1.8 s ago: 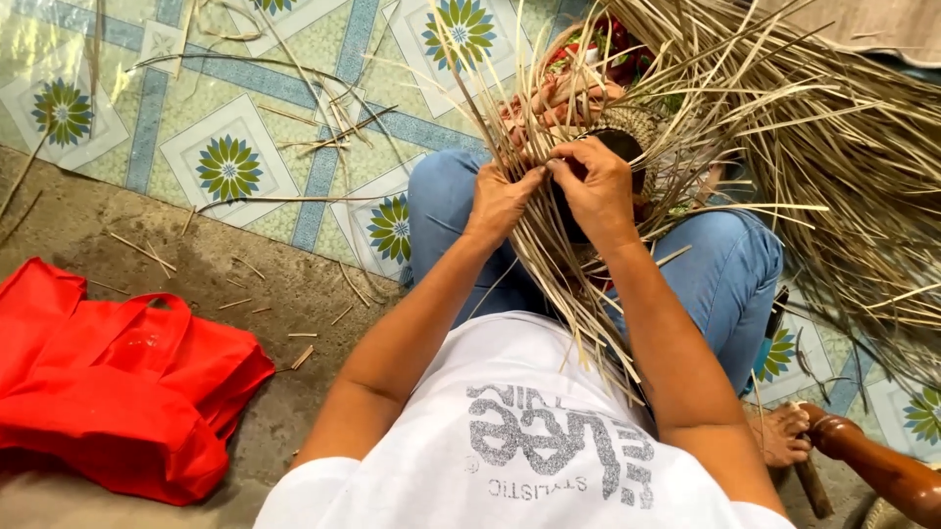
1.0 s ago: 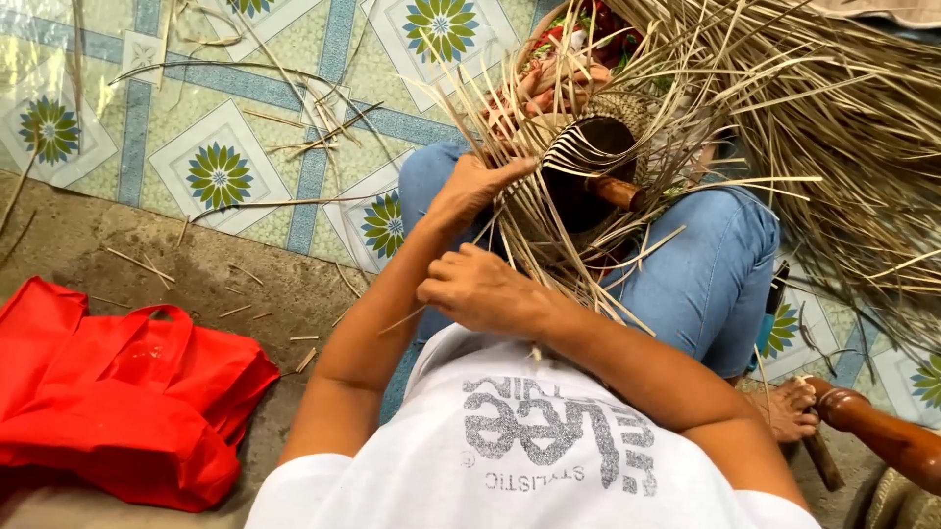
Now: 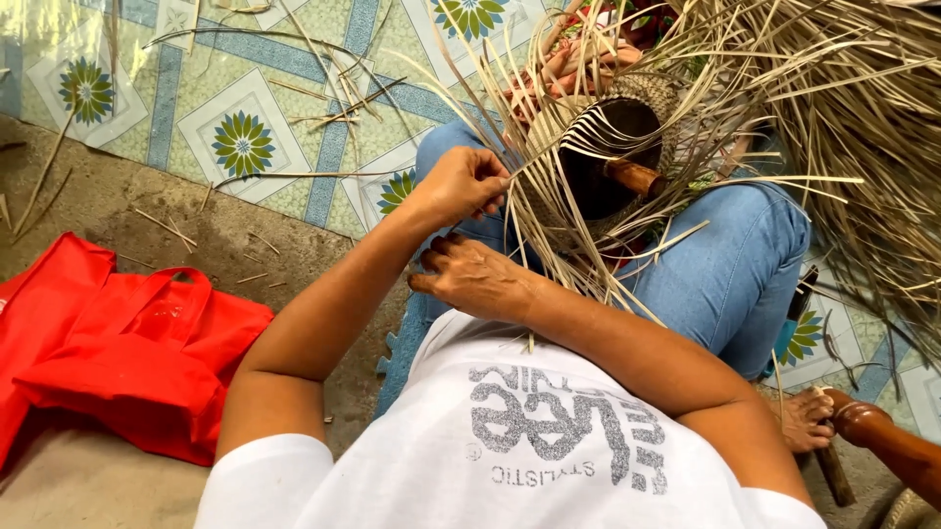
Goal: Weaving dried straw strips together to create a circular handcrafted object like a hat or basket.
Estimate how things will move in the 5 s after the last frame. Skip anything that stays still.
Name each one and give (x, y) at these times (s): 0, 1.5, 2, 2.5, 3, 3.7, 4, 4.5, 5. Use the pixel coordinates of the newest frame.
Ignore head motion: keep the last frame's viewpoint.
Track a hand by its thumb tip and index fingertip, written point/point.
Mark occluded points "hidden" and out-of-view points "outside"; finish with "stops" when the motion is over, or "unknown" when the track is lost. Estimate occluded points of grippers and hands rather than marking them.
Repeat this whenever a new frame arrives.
partly woven straw basket: (603, 162) (583, 149) (585, 150) (587, 152) (593, 150) (589, 150) stops
left hand: (504, 184)/(506, 186) (487, 166)/(491, 164) (490, 169)/(501, 166) (497, 166)/(504, 166) (498, 164)/(501, 155) (505, 158)/(508, 160) (508, 159)/(511, 158) (510, 161)/(516, 151) (512, 153)/(516, 155)
right hand: (427, 274)/(414, 276) (492, 151)/(490, 148) (491, 152)/(492, 148) (501, 166)/(500, 158) (500, 158)/(494, 149) (515, 185)/(506, 177) (493, 137)/(498, 128) (522, 146)/(510, 144) (526, 168)/(517, 160)

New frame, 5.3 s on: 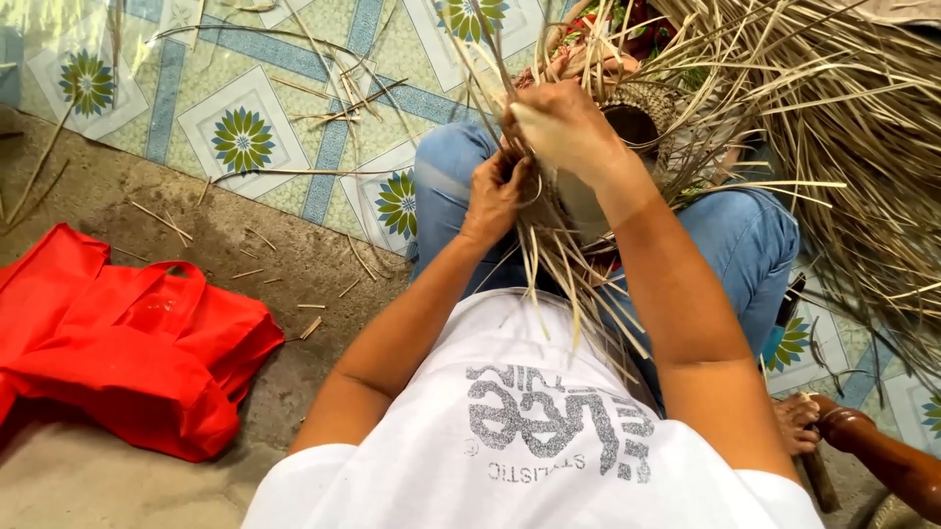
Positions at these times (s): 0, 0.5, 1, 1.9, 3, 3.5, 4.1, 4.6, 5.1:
partly woven straw basket: (598, 162) (600, 162) (595, 162) (594, 179) (607, 162) (607, 164) (614, 165) (621, 163) (626, 166)
left hand: (526, 163)/(530, 148) (528, 161)/(534, 149) (526, 159)/(531, 155) (534, 163)/(541, 151) (567, 133)/(568, 135) (564, 122)/(565, 125) (577, 133)/(581, 129) (577, 132)/(569, 152) (584, 144)/(585, 145)
right hand: (515, 133)/(505, 119) (551, 150)/(530, 143) (534, 152)/(532, 140) (539, 156)/(548, 147) unknown

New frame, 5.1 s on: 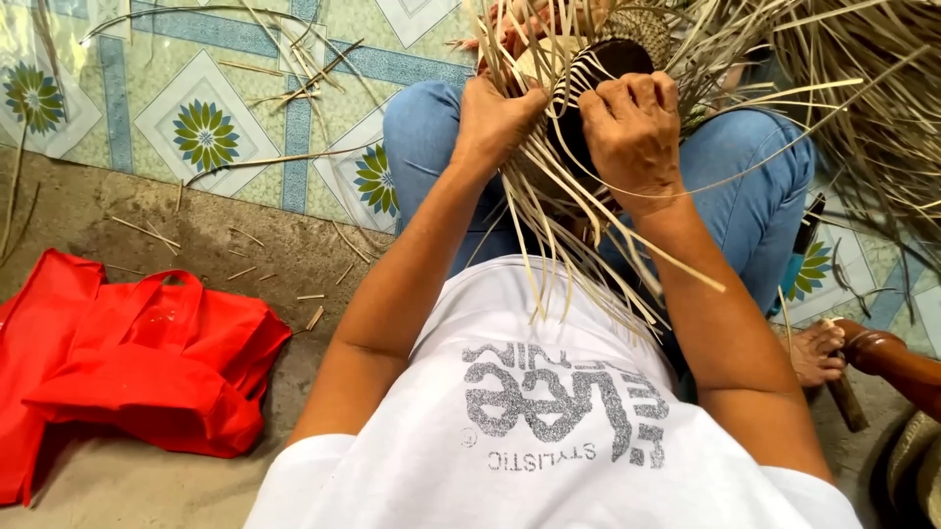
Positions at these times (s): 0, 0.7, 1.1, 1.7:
partly woven straw basket: (588, 115) (591, 118) (608, 114) (630, 122)
left hand: (538, 97)/(540, 98) (550, 94)/(541, 107) (556, 90)/(545, 106) (562, 97)/(561, 104)
right hand: (589, 92)/(587, 95) (572, 69)/(583, 80) outside/(746, 13) (553, 198)/(560, 216)

